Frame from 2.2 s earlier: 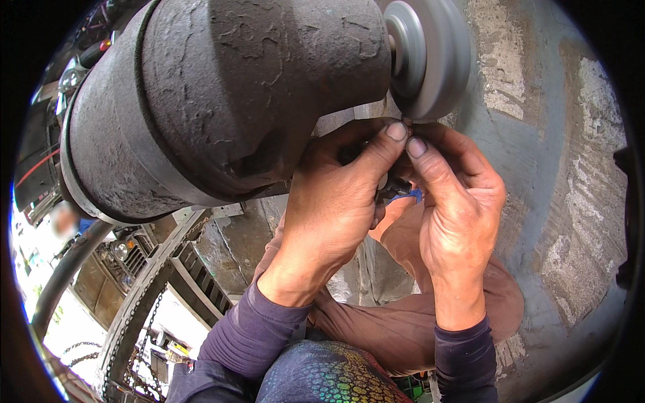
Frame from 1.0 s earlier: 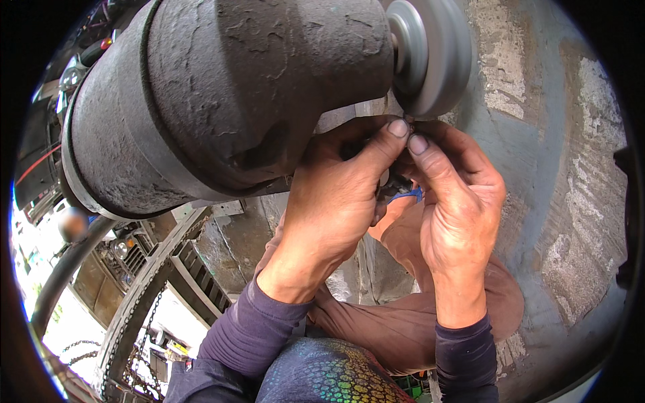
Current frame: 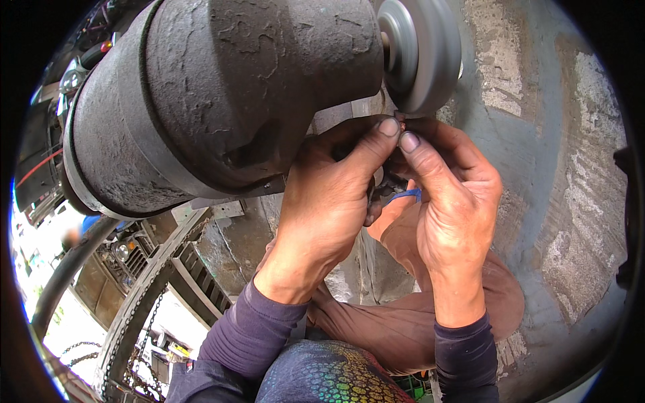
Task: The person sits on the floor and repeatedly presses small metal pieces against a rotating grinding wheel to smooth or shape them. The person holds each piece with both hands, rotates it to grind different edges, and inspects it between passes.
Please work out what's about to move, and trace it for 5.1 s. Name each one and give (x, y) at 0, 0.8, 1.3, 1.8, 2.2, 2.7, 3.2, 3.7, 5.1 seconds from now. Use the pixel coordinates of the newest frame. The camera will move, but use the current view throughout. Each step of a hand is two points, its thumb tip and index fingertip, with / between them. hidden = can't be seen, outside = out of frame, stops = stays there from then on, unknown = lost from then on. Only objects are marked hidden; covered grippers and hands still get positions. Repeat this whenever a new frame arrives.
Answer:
small carbon brush with copper lead: (400, 119) (405, 117) (398, 118) (400, 116) (405, 116) (401, 116) (397, 115) (398, 116) (376, 210)
black plastic brush holder: (381, 184) (385, 181) (381, 182) (382, 181) (385, 180) (382, 182) (380, 180) (381, 180) (328, 245)
left hand: (391, 123)/(400, 131) (401, 123)/(408, 128) (389, 123)/(400, 132) (389, 124)/(399, 132) (399, 122)/(405, 128) (393, 120)/(402, 128) (389, 123)/(396, 127) (391, 120)/(400, 125) (359, 218)/(363, 199)
right hand: (410, 138)/(407, 124) (414, 135)/(413, 123) (408, 137)/(406, 123) (411, 138)/(408, 121) (415, 136)/(412, 120) (409, 137)/(409, 121) (407, 137)/(403, 121) (408, 137)/(406, 120) (400, 226)/(401, 210)

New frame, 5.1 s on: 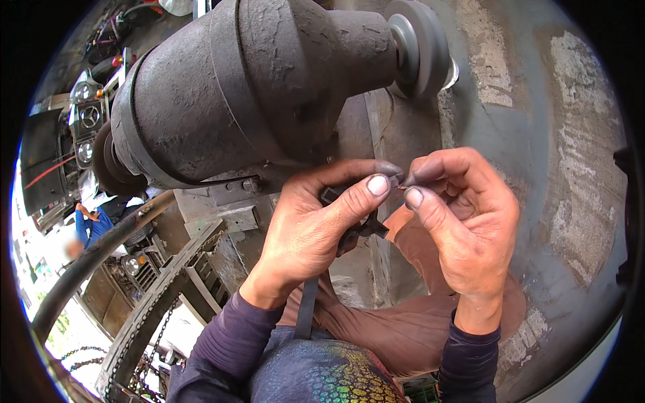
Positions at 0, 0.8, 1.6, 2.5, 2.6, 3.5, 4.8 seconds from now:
small carbon brush with copper lead: (397, 179) (393, 209) (376, 219) (381, 224) (383, 225) (382, 225) (381, 237)
black plastic brush holder: (357, 216) (346, 242) (362, 231) (359, 232) (360, 231) (361, 236) (364, 238)
left hand: (385, 184)/(384, 177) (370, 203)/(383, 202) (355, 177)/(385, 186) (368, 240)/(384, 198) (371, 236)/(383, 195) (356, 245)/(387, 198) (370, 242)/(390, 207)
right hand: (418, 191)/(419, 173) (408, 217)/(409, 203) (387, 239)/(398, 218) (395, 235)/(402, 210) (396, 234)/(404, 208) (400, 229)/(415, 204) (398, 242)/(421, 227)

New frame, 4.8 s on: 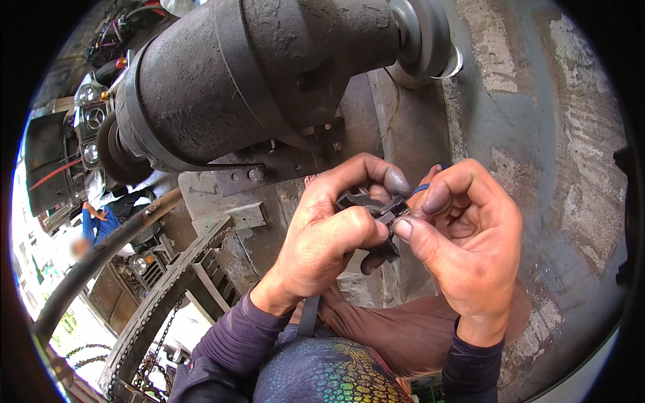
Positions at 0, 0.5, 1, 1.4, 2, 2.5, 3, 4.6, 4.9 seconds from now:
small carbon brush with copper lead: (391, 217) (396, 207) (400, 201) (392, 203) (392, 204) (392, 201) (390, 202) (384, 209) (386, 201)
left hand: (379, 221)/(399, 187) (386, 219)/(399, 180) (396, 199)/(400, 180) (382, 205)/(393, 178) (378, 208)/(392, 178) (375, 195)/(394, 174) (375, 216)/(395, 173) (365, 213)/(393, 179) (376, 204)/(392, 173)
right hand: (408, 223)/(432, 205) (417, 213)/(436, 201) (414, 210)/(429, 199) (411, 215)/(424, 196) (413, 218)/(426, 201) (410, 216)/(421, 196) (414, 214)/(430, 195) (410, 220)/(424, 207) (411, 215)/(421, 200)

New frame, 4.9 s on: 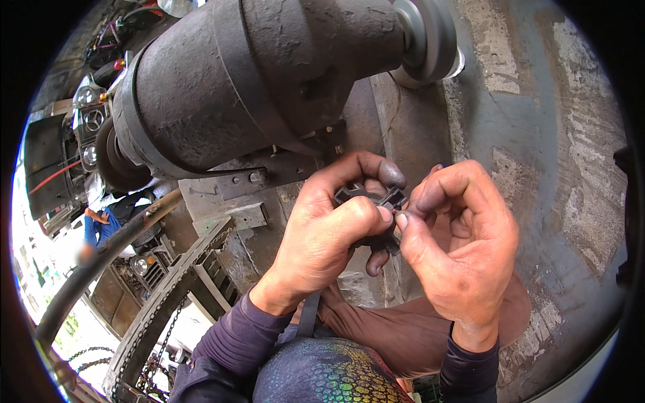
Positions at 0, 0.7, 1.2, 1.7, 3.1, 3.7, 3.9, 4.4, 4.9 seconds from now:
left hand: (380, 211)/(395, 178) (377, 217)/(393, 180) (387, 209)/(397, 180) (349, 178)/(397, 178) (364, 190)/(401, 183) (369, 205)/(401, 188) (371, 202)/(400, 186) (367, 186)/(404, 185) (378, 194)/(408, 185)

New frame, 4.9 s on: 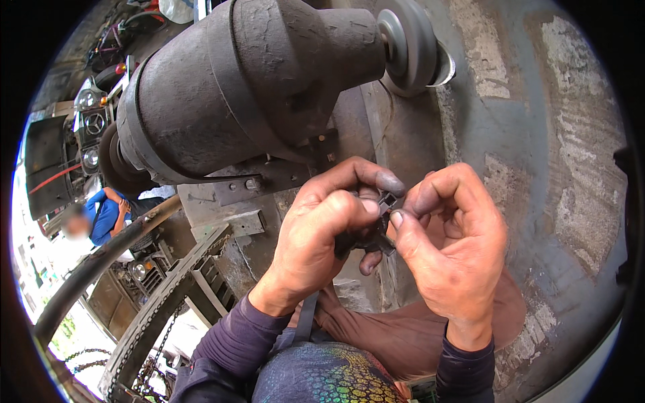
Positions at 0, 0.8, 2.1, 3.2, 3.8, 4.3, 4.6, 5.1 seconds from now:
small carbon brush with copper lead: (384, 208) (384, 211) (381, 214) (409, 127) (402, 109) (403, 104) stops
black plastic brush holder: (368, 222) (367, 224) (364, 220) (373, 159) (381, 154) (386, 152) stops
left hand: (362, 199)/(393, 190) (367, 204)/(396, 188) (361, 174)/(389, 184) (404, 126)/(401, 131) (394, 110)/(399, 120) (393, 105)/(402, 115) stops
right hand: (405, 220)/(419, 208) (403, 221)/(419, 210) (402, 223)/(419, 211) (417, 133)/(413, 127) (411, 118)/(408, 116) (413, 121)/(408, 114) stops

